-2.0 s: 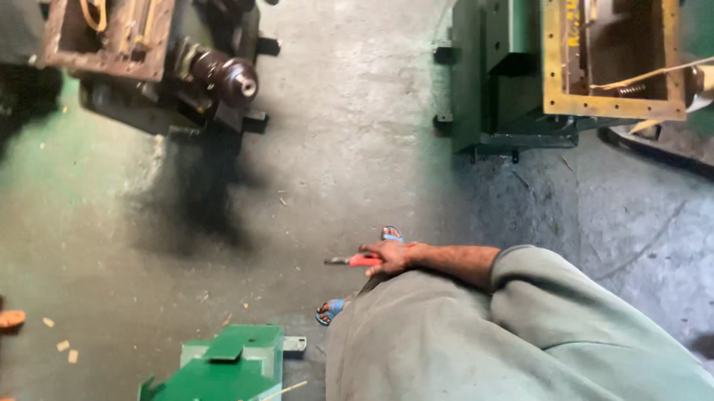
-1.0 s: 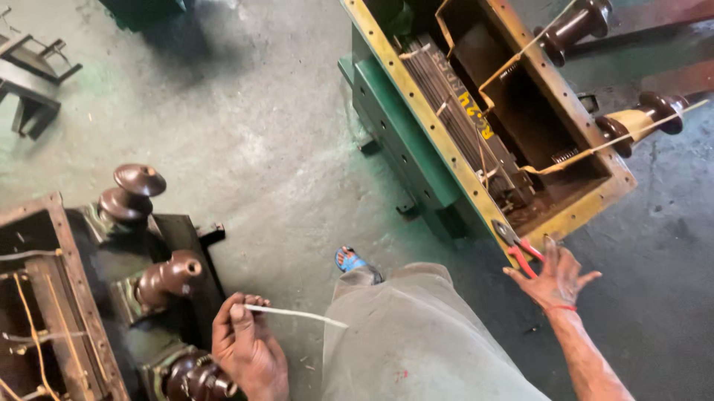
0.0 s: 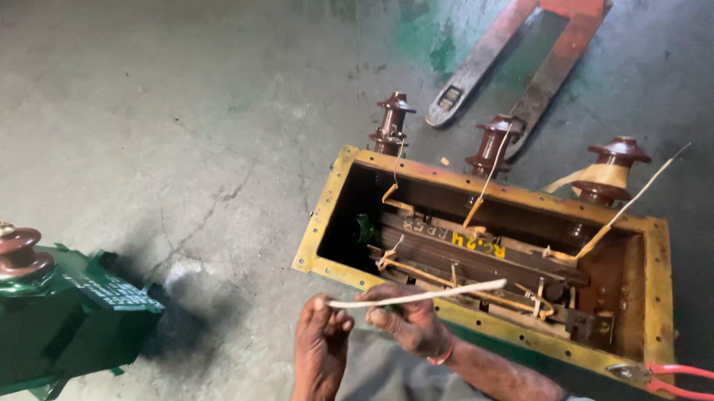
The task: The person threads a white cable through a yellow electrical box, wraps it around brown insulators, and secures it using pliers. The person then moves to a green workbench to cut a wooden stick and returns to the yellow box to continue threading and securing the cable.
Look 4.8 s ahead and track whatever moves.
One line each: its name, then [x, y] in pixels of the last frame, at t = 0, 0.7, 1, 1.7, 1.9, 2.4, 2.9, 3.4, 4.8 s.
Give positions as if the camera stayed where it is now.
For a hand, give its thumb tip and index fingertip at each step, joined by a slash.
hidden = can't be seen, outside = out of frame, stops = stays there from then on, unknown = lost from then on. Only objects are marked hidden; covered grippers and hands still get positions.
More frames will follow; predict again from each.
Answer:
long white cable sleeve: [418, 296] [520, 310] [505, 309] [512, 260] [522, 221] [527, 182] [518, 175] [515, 197] [510, 119]
short paper-wrapped lead wire: [389, 194] [406, 195] [424, 188] [435, 199] [414, 199] [413, 201] [412, 201] [410, 200] [422, 195]
left hand: [319, 306]/[325, 300] [393, 185]/[397, 172] [417, 174]/[427, 154] [422, 180]/[433, 174] [426, 183]/[432, 175] [436, 190]/[439, 181] [438, 192]/[439, 185] [440, 190]/[443, 182] [436, 181]/[423, 145]
right hand: [376, 318]/[365, 300] [457, 267]/[448, 259] [443, 263]/[443, 252] [428, 235]/[448, 219] [448, 211]/[468, 196] [452, 186]/[492, 171] [451, 187]/[494, 167] [446, 187]/[489, 163] [440, 166]/[466, 134]

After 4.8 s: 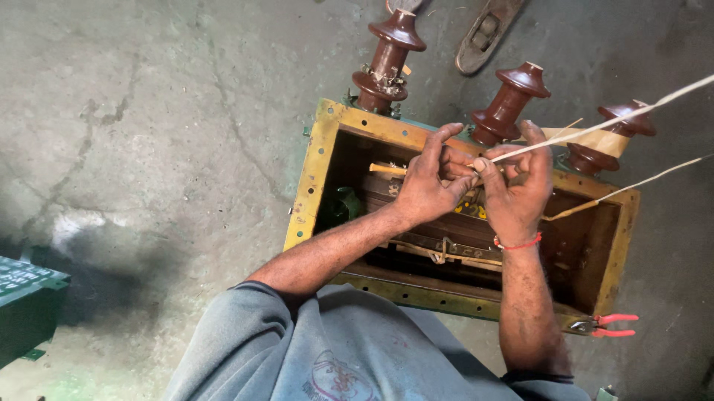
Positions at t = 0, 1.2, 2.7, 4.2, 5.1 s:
long white cable sleeve: [602, 124] [565, 156] [522, 186] [484, 169] [522, 176]
short paper-wrapped lead wire: [430, 169] [417, 172] [401, 173] [406, 179] [392, 173]
left hand: [471, 179]/[459, 125] [420, 178]/[423, 155] [415, 181]/[424, 169] [414, 181]/[421, 166] [423, 197]/[448, 167]
right hand: [480, 160]/[526, 124] [469, 169]/[504, 139] [454, 169]/[463, 162] [446, 180]/[461, 163] [485, 172]/[482, 161]

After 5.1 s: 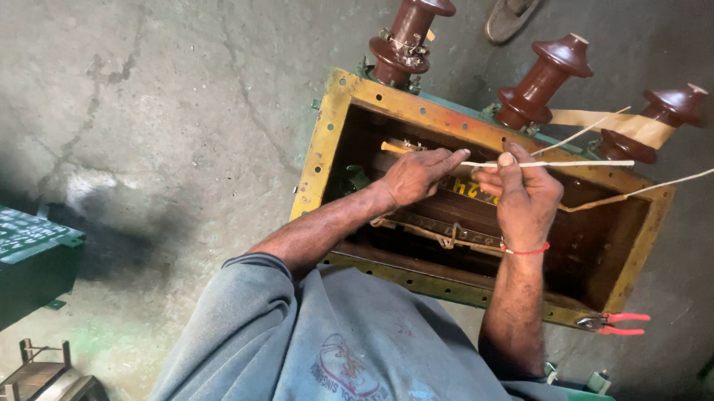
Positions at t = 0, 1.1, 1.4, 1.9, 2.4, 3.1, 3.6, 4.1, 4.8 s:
long white cable sleeve: [547, 164] [503, 166] [502, 164] [503, 168] [489, 159] [485, 153] [504, 164] stops
left hand: [437, 178]/[467, 149] [429, 172]/[442, 128] [414, 164]/[428, 125] [417, 157]/[426, 144] [419, 155]/[427, 143] [423, 166]/[430, 148] [419, 170]/[423, 162] [420, 170]/[435, 129] [420, 171]/[433, 135]
right hand: [507, 157]/[505, 144] [476, 161]/[475, 146] [472, 149]/[479, 152] [458, 150]/[476, 152] [455, 160]/[470, 145] [439, 150]/[441, 141] [461, 159]/[451, 153] [453, 154]/[454, 147] [489, 168]/[498, 145]

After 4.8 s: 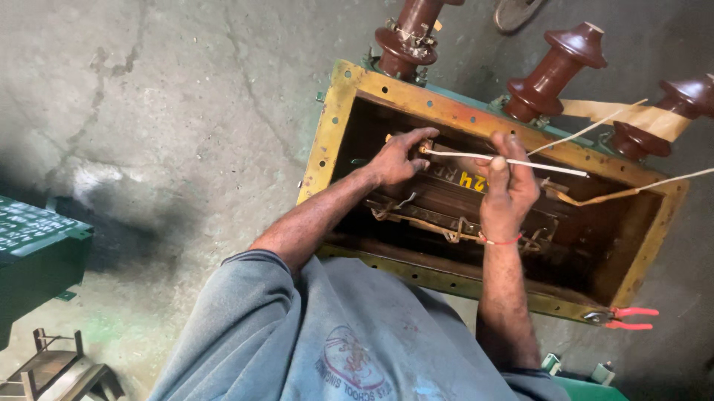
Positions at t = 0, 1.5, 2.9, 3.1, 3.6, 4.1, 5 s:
long white cable sleeve: [508, 160] [513, 162] [499, 156] [493, 161] [491, 159] [480, 155] [468, 151]
left hand: [425, 165]/[438, 127] [442, 162]/[444, 151] [427, 163]/[433, 118] [427, 164]/[436, 123] [428, 163]/[436, 127] [427, 158]/[436, 135] [425, 162]/[432, 136]
right hand: [497, 161]/[506, 137] [482, 159]/[507, 138] [502, 154]/[503, 152] [489, 158]/[493, 162] [482, 164]/[482, 150] [469, 166]/[490, 142] [454, 157]/[476, 139]

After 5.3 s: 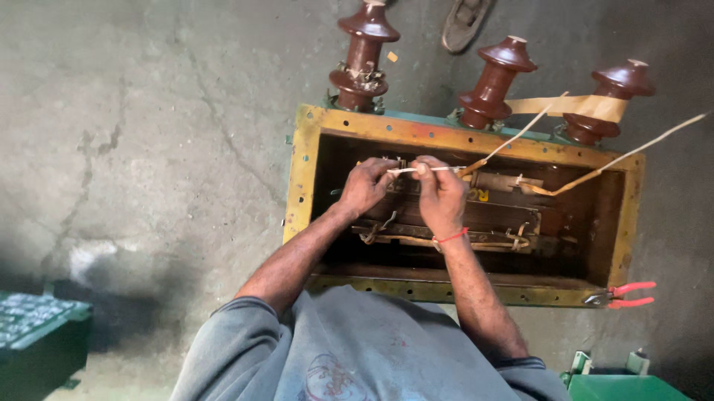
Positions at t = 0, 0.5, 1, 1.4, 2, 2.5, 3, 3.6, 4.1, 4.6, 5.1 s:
red-handled pliers: [616, 296] [616, 296] [616, 296] [616, 296] [616, 296] [610, 290] [600, 289] [627, 285] [590, 266] [582, 195] [555, 179]
long white cable sleeve: [424, 169] [358, 119] [413, 157] stops
short paper-wrapped lead wire: [384, 169] [367, 161] [385, 169] [375, 167] stops
paper-wrapped lead wire with white sleeve: [513, 137] [513, 137] [513, 137] [513, 137] [513, 137] [513, 137] [513, 137] [513, 137] [548, 126] [534, 149] [527, 164]
left hand: [398, 174]/[400, 159] [369, 135]/[369, 133] [382, 166]/[387, 138] [359, 187]/[352, 160] [396, 298]/[387, 280] [507, 281]/[505, 269] [546, 232]/[537, 218] [532, 106]/[505, 82] [563, 110]/[561, 99] [545, 144]/[545, 142] [539, 163]/[536, 161]
right hand: [420, 163]/[418, 155] [386, 179]/[398, 161] [414, 273]/[420, 262] [434, 301]/[443, 290] [563, 331]/[589, 315] [593, 306]/[615, 275] [597, 303]/[623, 271] [608, 302]/[618, 299] [576, 283]/[586, 275] [567, 226]/[583, 206] [549, 211]/[564, 189]

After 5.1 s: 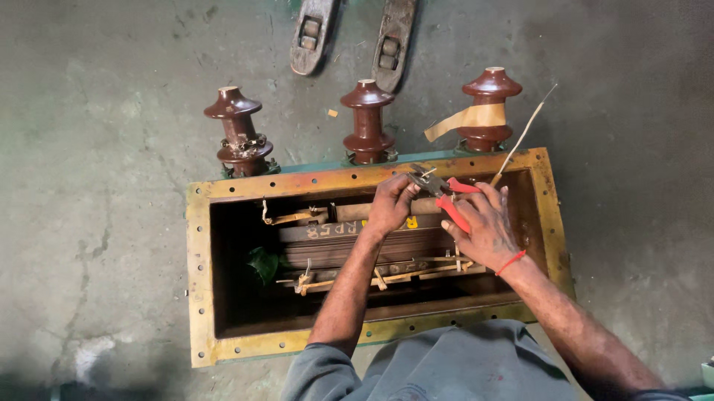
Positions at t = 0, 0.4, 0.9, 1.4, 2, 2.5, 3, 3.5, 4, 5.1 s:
red-handled pliers: [444, 195] [442, 193] [433, 193] [528, 166] [436, 198] [423, 206] [424, 204] [452, 171] [440, 161] [532, 255]
paper-wrapped lead wire with white sleeve: [411, 187] [411, 187] [408, 185] [395, 176] [388, 184] [398, 199] [401, 197] [405, 197] [413, 193] [393, 187]
left hand: [420, 184]/[420, 182] [421, 184]/[421, 185] [435, 191]/[422, 188] [409, 179]/[392, 191] [417, 198]/[390, 195] [428, 216]/[410, 205] [430, 200]/[418, 200] [412, 194]/[421, 197] [422, 191]/[424, 185] [397, 158]/[392, 139]
right hand: [447, 226]/[452, 203] [451, 224]/[453, 202] [443, 221]/[453, 209] [513, 176]/[504, 170] [429, 228]/[428, 212] [425, 235]/[425, 220] [426, 227]/[425, 220] [439, 189]/[432, 176] [424, 187]/[424, 180] [525, 275]/[522, 267]

